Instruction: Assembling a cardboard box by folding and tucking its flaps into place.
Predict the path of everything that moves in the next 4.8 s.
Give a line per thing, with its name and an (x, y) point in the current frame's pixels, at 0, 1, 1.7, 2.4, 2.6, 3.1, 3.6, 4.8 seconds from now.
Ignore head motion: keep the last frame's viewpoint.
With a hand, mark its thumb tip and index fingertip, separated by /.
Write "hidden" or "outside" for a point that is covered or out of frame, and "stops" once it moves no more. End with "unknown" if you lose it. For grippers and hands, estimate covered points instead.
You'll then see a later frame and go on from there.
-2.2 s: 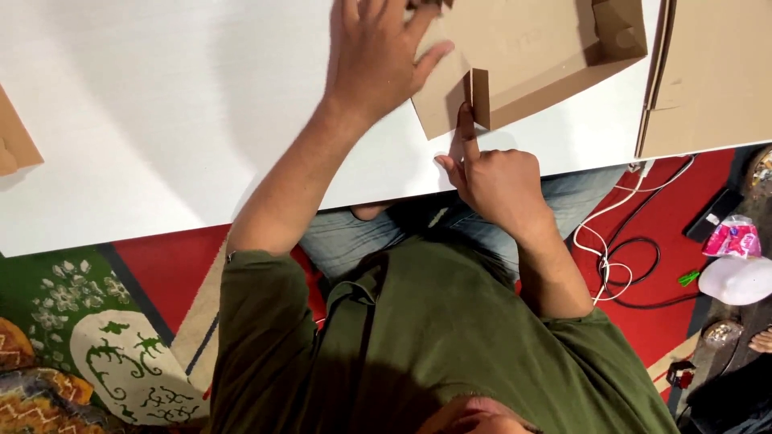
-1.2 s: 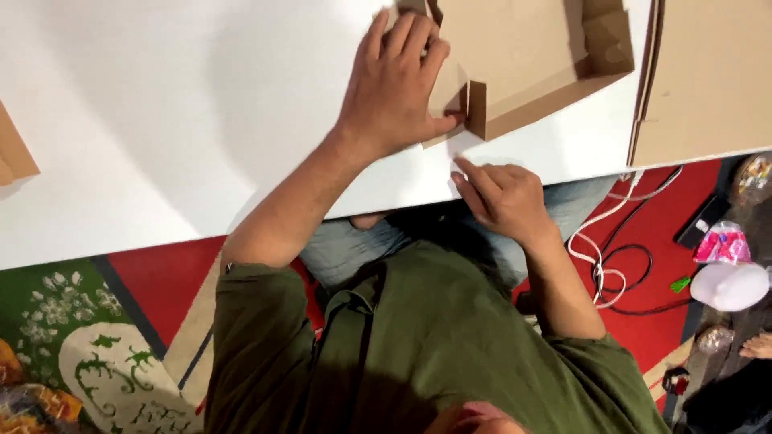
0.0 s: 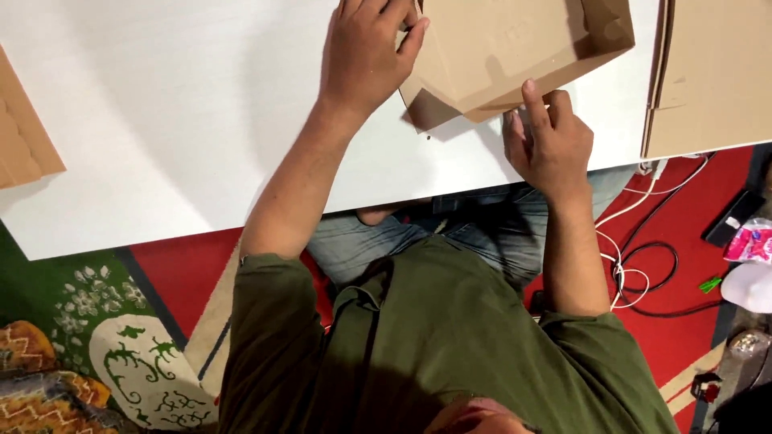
brown cardboard box with scalloped lid: (476, 30) (464, 30) (462, 27) (424, 22) (428, 28) (430, 40) (444, 30) (359, 145)
left hand: (419, 20)/(402, 32) (405, 15)/(407, 3) (443, 82)/(425, 82) (462, 111)/(444, 109) (463, 97)/(450, 104) (383, 78)/(394, 64) (397, 69)/(404, 84) (455, 83)/(450, 78)
right hand: (518, 111)/(530, 85) (515, 111)/(522, 83) (512, 113)/(522, 83) (512, 118)/(542, 73) (508, 123)/(537, 90) (516, 127)/(516, 114) (517, 125)/(527, 97) (454, 133)/(461, 79)

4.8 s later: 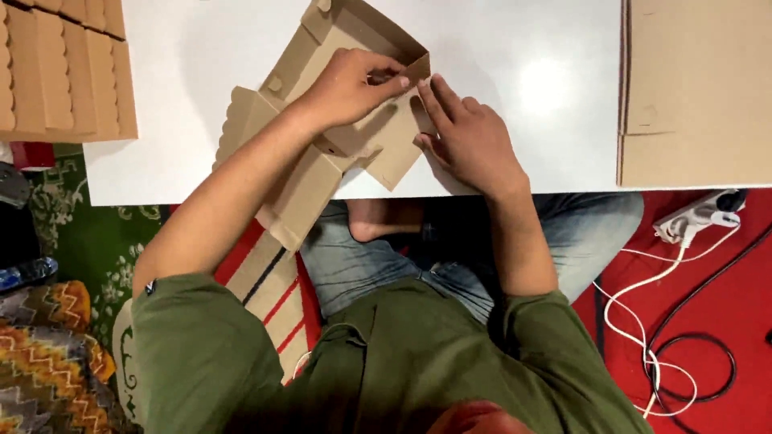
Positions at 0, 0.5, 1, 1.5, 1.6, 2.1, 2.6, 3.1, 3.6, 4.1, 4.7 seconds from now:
brown cardboard box with scalloped lid: (328, 127) (327, 130) (326, 132) (324, 139) (325, 136) (319, 137) (339, 131) (339, 138) (340, 139) (342, 137) (344, 134)
left hand: (407, 80)/(410, 81) (397, 85)/(396, 109) (395, 91)/(396, 113) (399, 103)/(406, 98) (400, 108)/(403, 90) (398, 102)/(398, 99) (362, 133)/(383, 61) (361, 118)/(383, 65) (395, 140)/(366, 109) (396, 138)/(364, 106) (393, 137)/(363, 114)
right hand: (421, 137)/(421, 85) (412, 143)/(430, 78) (416, 150)/(435, 81) (429, 153)/(434, 88) (434, 149)/(439, 85) (432, 137)/(433, 114) (423, 131)/(424, 98) (407, 120)/(416, 84) (409, 118)/(413, 80) (411, 119)/(412, 84) (399, 112)/(421, 79)

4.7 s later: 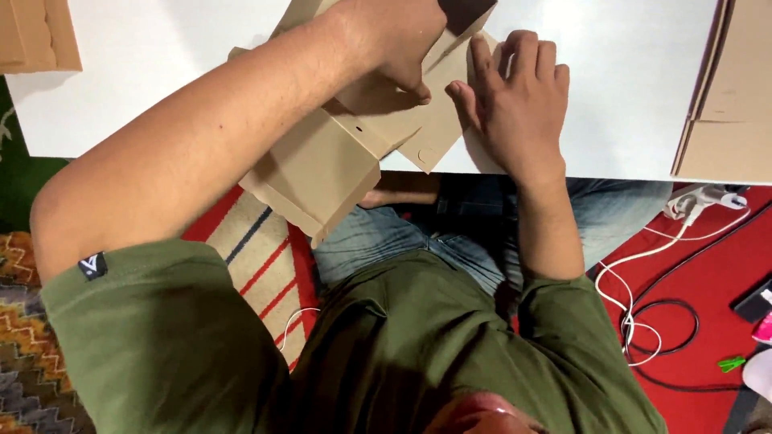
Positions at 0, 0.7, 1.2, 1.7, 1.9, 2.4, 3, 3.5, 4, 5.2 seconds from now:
left hand: (427, 103)/(393, 71) (425, 94)/(447, 39) (424, 100)/(399, 59) (418, 88)/(398, 59) (419, 89)/(399, 63) (420, 89)/(400, 60) (421, 90)/(406, 60) (420, 90)/(403, 59) (420, 89)/(436, 45) (420, 88)/(425, 48)
right hand: (450, 77)/(482, 36) (460, 73)/(484, 44) (436, 131)/(431, 107) (443, 131)/(450, 107) (420, 165)/(412, 152) (404, 158)/(398, 139) (419, 145)/(420, 115) (475, 109)/(474, 98) (485, 81)/(465, 55) (476, 76)/(470, 49)

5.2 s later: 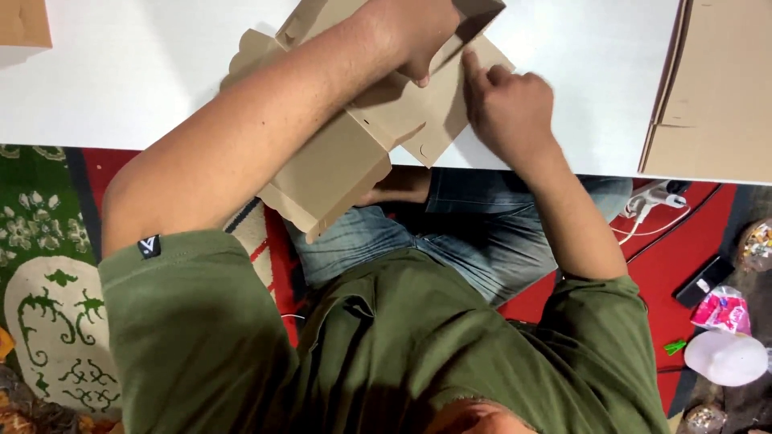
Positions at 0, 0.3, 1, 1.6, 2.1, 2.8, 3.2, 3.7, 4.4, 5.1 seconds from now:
left hand: (417, 85)/(423, 47) (418, 85)/(419, 51) (420, 86)/(400, 59) (418, 87)/(405, 58) (425, 85)/(405, 55) (423, 83)/(406, 47) (426, 83)/(404, 44) (424, 84)/(405, 40) (439, 96)/(407, 50) (431, 92)/(408, 54)
right hand: (473, 74)/(469, 48) (482, 65)/(481, 36) (478, 102)/(455, 77) (444, 147)/(404, 130) (459, 104)/(435, 80) (509, 86)/(493, 71) (494, 69)/(480, 35) (488, 66)/(483, 33) (487, 75)/(472, 45) (497, 65)/(482, 36)

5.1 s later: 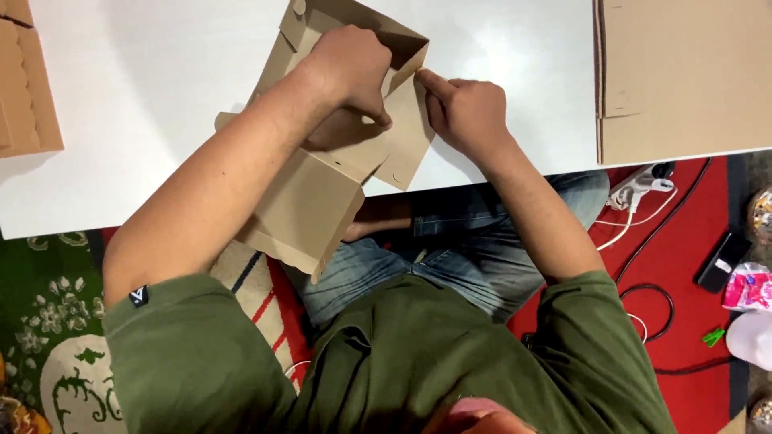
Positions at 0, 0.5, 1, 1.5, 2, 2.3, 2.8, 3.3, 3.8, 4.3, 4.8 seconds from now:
left hand: (383, 128)/(357, 100) (390, 130)/(358, 95) (389, 129)/(367, 95) (384, 129)/(362, 99) (387, 128)/(364, 93) (388, 131)/(364, 95) (388, 129)/(362, 93) (388, 131)/(364, 99) (390, 133)/(365, 92) (388, 132)/(363, 95) (389, 123)/(383, 93)
right hand: (439, 94)/(420, 73) (441, 104)/(415, 86) (441, 97)/(419, 81) (437, 94)/(416, 77) (431, 104)/(410, 88) (438, 102)/(412, 88) (428, 106)/(408, 90) (435, 102)/(415, 79) (434, 104)/(414, 92) (433, 94)/(421, 74) (425, 103)/(413, 78)

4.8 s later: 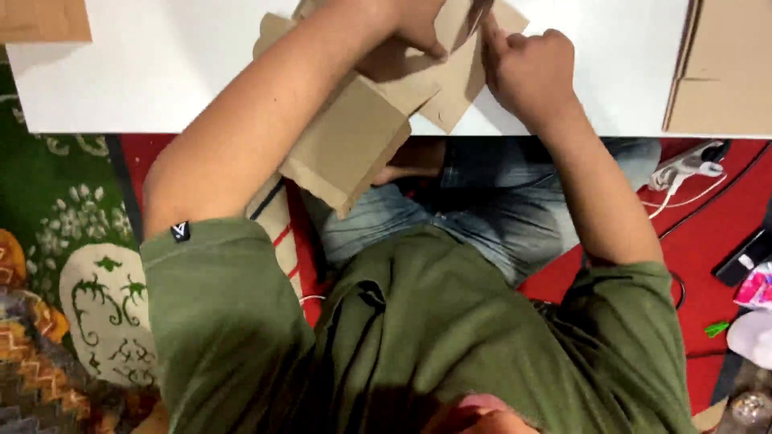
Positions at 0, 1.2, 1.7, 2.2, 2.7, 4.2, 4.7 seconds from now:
brown cardboard box with scalloped lid: (386, 66) (390, 70) (383, 73) (377, 63) (367, 36) outside outside
left hand: (445, 58)/(443, 22) (436, 65)/(435, 26) (442, 68)/(410, 19) (435, 53)/outside (413, 46)/outside unknown
right hand: (492, 37)/(486, 4) (446, 98)/(426, 93) (444, 119)/(429, 89) (473, 94)/(463, 72) (506, 79)/(501, 57) (483, 34)/(472, 8) (481, 22)/(485, 6)

